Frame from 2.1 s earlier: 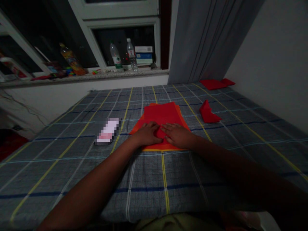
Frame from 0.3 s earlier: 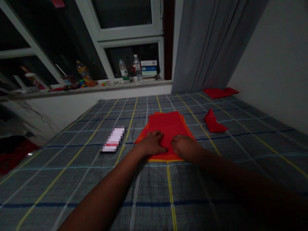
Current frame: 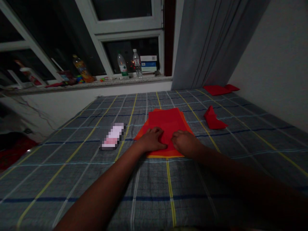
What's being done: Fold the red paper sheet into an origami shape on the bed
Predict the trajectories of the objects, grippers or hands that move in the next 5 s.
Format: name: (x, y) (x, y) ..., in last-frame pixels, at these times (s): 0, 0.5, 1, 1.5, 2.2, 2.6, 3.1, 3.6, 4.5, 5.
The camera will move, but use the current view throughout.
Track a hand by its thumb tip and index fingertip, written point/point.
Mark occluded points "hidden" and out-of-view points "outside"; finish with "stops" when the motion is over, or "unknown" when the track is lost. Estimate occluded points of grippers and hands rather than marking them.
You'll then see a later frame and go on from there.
left hand: (168, 147)/(165, 132) (168, 147)/(164, 132) (168, 147)/(164, 132) (157, 153)/(159, 136) (155, 146)/(161, 145) (155, 147)/(159, 149) (156, 143)/(160, 145) (157, 138)/(159, 139) (163, 137)/(164, 136) (165, 145)/(164, 136)
right hand: (174, 143)/(174, 144) (179, 136)/(179, 135) (174, 138)/(171, 129) (167, 143)/(165, 137) (168, 146)/(166, 138) (167, 145)/(166, 138) (166, 145)/(166, 139) (165, 151)/(166, 137) (168, 144)/(166, 138) (168, 143)/(166, 138)

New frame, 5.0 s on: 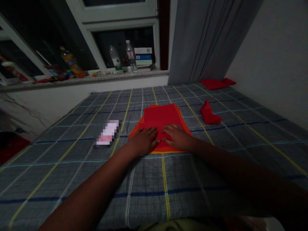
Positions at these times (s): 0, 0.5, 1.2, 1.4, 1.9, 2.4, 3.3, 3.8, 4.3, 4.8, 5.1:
left hand: (160, 141)/(160, 132) (161, 143)/(159, 130) (160, 142)/(158, 130) (161, 142)/(159, 128) (160, 140)/(160, 128) (160, 139)/(160, 129) (159, 140)/(158, 128) (160, 141)/(159, 128) (160, 139)/(157, 127) (147, 132)/(146, 124) (149, 133)/(147, 126)
right hand: (164, 139)/(161, 134) (166, 136)/(161, 129) (164, 139)/(161, 130) (165, 139)/(161, 130) (165, 139)/(159, 132) (160, 141)/(160, 140) (161, 143)/(158, 136) (160, 142)/(157, 132) stops

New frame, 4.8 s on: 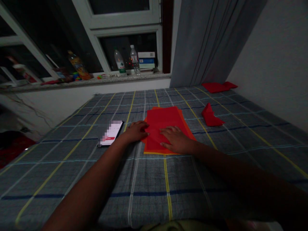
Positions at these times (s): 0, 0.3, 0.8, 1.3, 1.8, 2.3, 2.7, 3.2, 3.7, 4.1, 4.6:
left hand: (149, 133)/(148, 126) (151, 134)/(149, 127) (143, 131)/(145, 125) (160, 139)/(162, 134) (143, 127)/(143, 125) (157, 140)/(159, 138) (145, 131)/(146, 131) (155, 137)/(156, 136) (153, 135)/(153, 134) (165, 141)/(164, 135) (167, 141)/(162, 122)
right hand: (161, 144)/(159, 132) (161, 144)/(159, 133) (162, 144)/(157, 134) (162, 144)/(158, 136) (164, 141)/(159, 135) (164, 141)/(159, 135) (164, 140)/(159, 135) (164, 140)/(159, 135) (164, 140)/(159, 134) (175, 128)/(168, 123) (174, 132)/(171, 126)

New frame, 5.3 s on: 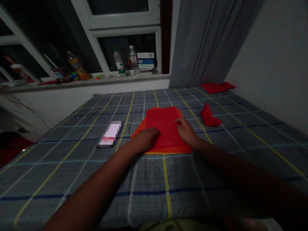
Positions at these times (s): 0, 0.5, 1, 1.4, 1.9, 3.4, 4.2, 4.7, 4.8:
red paper sheet being folded: (166, 135) (169, 140) (164, 145) (167, 140) (166, 141) (162, 137) stops
left hand: (156, 138)/(161, 134) (160, 143)/(166, 142) (168, 158)/(168, 143) (166, 153)/(167, 140) (161, 147)/(166, 144) (161, 138)/(162, 129) (161, 139)/(163, 135) (166, 150)/(163, 137) (165, 150)/(162, 138)
right hand: (178, 127)/(174, 122) (177, 129)/(166, 127) (172, 140)/(165, 136) (173, 138)/(171, 137) (169, 150)/(165, 138) (169, 139)/(163, 133) stops

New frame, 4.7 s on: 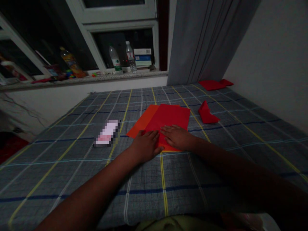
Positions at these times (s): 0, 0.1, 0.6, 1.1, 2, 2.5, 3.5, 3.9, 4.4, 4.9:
red paper sheet being folded: (160, 136) (159, 136) (159, 136) (159, 136) (163, 137) (168, 134) (165, 124) (166, 117) (157, 135) (160, 137)
left hand: (163, 148)/(161, 136) (162, 148)/(159, 137) (155, 146)/(143, 144) (156, 138)/(158, 135) (155, 141)/(156, 137) (160, 144)/(157, 136) (149, 125)/(147, 127) (150, 125)/(147, 132) (149, 127)/(150, 124) (161, 145)/(162, 134)
right hand: (166, 139)/(160, 131) (165, 139)/(160, 132) (165, 139)/(160, 131) (165, 139)/(159, 131) (167, 139)/(175, 135) (176, 122)/(179, 127) (181, 117)/(180, 117) (184, 115)/(184, 112) (166, 135)/(160, 131) (162, 143)/(160, 137)

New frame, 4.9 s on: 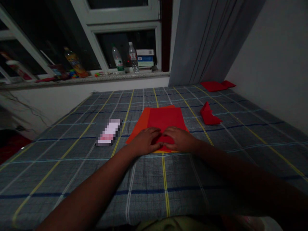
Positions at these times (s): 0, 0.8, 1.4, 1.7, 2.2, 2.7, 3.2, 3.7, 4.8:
left hand: (163, 145)/(164, 134) (162, 147)/(163, 136) (155, 131)/(154, 135) (154, 130)/(153, 133) (154, 127)/(152, 131) (144, 128)/(146, 126) (146, 129)/(146, 126) (145, 131)/(146, 127) (158, 135)/(162, 132)
right hand: (164, 143)/(162, 137) (172, 141)/(168, 135) (171, 131)/(171, 133) (171, 128)/(173, 128) (164, 142)/(160, 130) (166, 143)/(161, 131) (165, 144)/(160, 131) (164, 143)/(160, 132) (168, 135)/(164, 132)

